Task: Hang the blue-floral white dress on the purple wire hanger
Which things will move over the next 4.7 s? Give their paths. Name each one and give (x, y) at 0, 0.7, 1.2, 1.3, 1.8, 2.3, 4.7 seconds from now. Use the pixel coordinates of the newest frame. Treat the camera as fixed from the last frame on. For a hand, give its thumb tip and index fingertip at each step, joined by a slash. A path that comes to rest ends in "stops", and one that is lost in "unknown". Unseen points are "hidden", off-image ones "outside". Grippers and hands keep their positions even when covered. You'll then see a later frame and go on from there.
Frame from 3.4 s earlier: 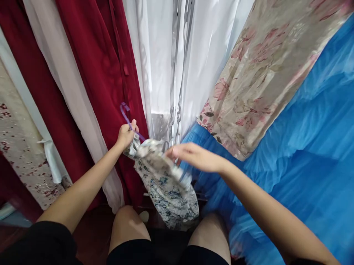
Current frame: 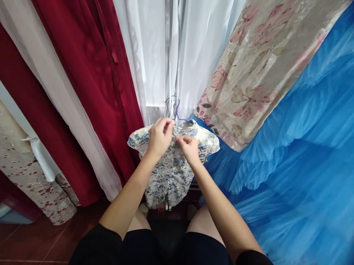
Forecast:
blue-floral white dress: (171, 163) (180, 157) (196, 165) (196, 175) (179, 201) (168, 184) (174, 170)
left hand: (170, 122)/(172, 124) (157, 157)/(158, 156) (179, 159)/(180, 162) (184, 161)/(185, 164) (185, 180)/(190, 176) (140, 158)/(139, 156) (125, 140)/(138, 135)
right hand: (178, 138)/(176, 144) (195, 168)/(193, 170) (211, 175)/(210, 178) (212, 177)/(212, 179) (183, 191)/(181, 190) (190, 172)/(190, 174) (224, 137)/(206, 138)

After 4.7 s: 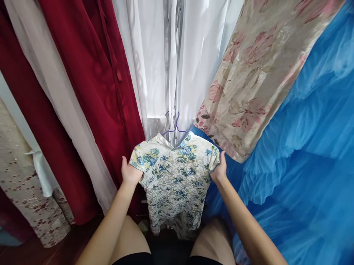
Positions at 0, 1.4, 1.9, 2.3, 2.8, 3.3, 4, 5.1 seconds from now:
blue-floral white dress: (175, 183) hidden hidden hidden (162, 180) (166, 175) (164, 182) (166, 173)
purple wire hanger: (176, 132) hidden hidden (166, 135) stops

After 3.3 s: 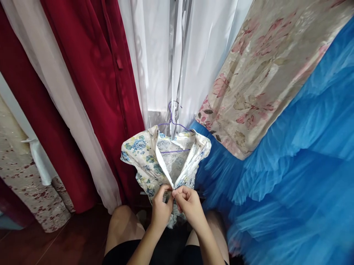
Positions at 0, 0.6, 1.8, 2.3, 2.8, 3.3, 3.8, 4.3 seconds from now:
blue-floral white dress: (166, 169) (164, 175) (166, 167) (171, 206) (193, 193) (178, 178) (171, 164) (169, 164)
left hand: (175, 192)/(175, 191) (161, 173)/(161, 172) (134, 145)/(133, 145) (179, 174)/(181, 175) (175, 194)/(169, 197) (170, 172)/(165, 177) (133, 143)/(133, 143) (149, 124)/(147, 129)
right hand: (173, 190)/(175, 198) (168, 133)/(169, 138) (163, 162)/(166, 167) (175, 201)/(173, 190) (213, 162)/(216, 163) (187, 131)/(191, 136) (189, 134)/(191, 137) unknown

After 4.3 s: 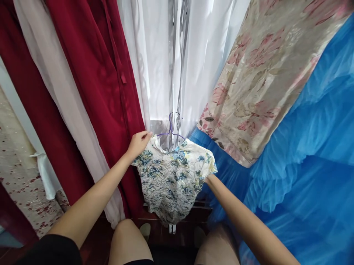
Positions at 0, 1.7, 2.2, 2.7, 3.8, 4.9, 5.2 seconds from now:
blue-floral white dress: (173, 175) hidden hidden hidden (179, 177) (171, 172) (183, 181)
purple wire hanger: (171, 137) hidden hidden (182, 140) stops

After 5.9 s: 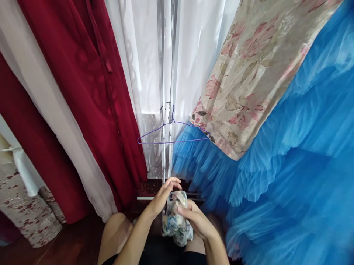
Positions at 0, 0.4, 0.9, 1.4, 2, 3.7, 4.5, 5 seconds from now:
blue-floral white dress: (177, 219) (168, 211) (173, 189) (170, 206) (156, 182) (172, 179) hidden hidden
left hand: (178, 182)/(185, 184) (160, 207)/(157, 211) (132, 200)/(132, 199) (133, 193)/(131, 195) (136, 143)/(137, 142) (130, 150)/(131, 146) unknown
right hand: (178, 203)/(175, 207) (188, 199)/(185, 197) (196, 162)/(196, 160) (198, 178)/(198, 179) (187, 153)/(182, 152) (207, 146)/(192, 147) unknown

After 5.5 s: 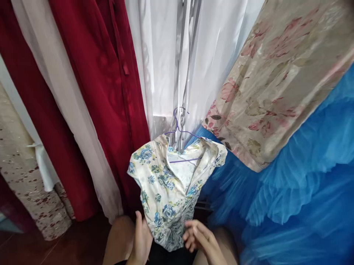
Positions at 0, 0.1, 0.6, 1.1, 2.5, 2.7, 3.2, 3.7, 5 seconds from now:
blue-floral white dress: hidden (170, 191) (165, 188) (173, 184) (170, 178) (175, 191) (185, 229) (206, 191) (172, 182)
right hand: (192, 227)/(183, 226) (187, 210)/(183, 210) (174, 200)/(177, 212) (178, 188)/(179, 201) (169, 180)/(172, 188) (180, 192)/(181, 199) (196, 193)/(194, 200) (222, 147)/(223, 148) (208, 148)/(211, 155)

